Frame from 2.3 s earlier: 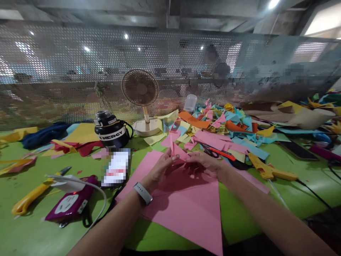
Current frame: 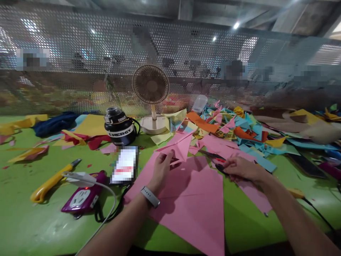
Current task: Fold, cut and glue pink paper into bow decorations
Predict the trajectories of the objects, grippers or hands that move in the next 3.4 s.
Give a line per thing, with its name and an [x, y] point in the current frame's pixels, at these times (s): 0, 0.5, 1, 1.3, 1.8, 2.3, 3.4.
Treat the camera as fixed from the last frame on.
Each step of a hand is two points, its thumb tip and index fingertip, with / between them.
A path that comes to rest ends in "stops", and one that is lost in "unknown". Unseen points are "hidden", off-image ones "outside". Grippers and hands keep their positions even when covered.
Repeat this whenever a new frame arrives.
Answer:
folded pink paper triangle: [179, 146] [172, 141] [177, 143] [178, 143] [179, 144] [179, 145] [182, 145]
black-handled scissors: [222, 166] [194, 175] stops
left hand: [175, 150]/[171, 158] [167, 145]/[165, 153] [171, 147]/[169, 155] [173, 147]/[170, 155] [174, 148]/[171, 156] stops
right hand: [220, 172]/[224, 170] [187, 177]/[193, 184] [188, 174]/[191, 181] [188, 175]/[192, 182] [188, 174]/[190, 181] [189, 174]/[193, 182] [189, 172]/[193, 181]

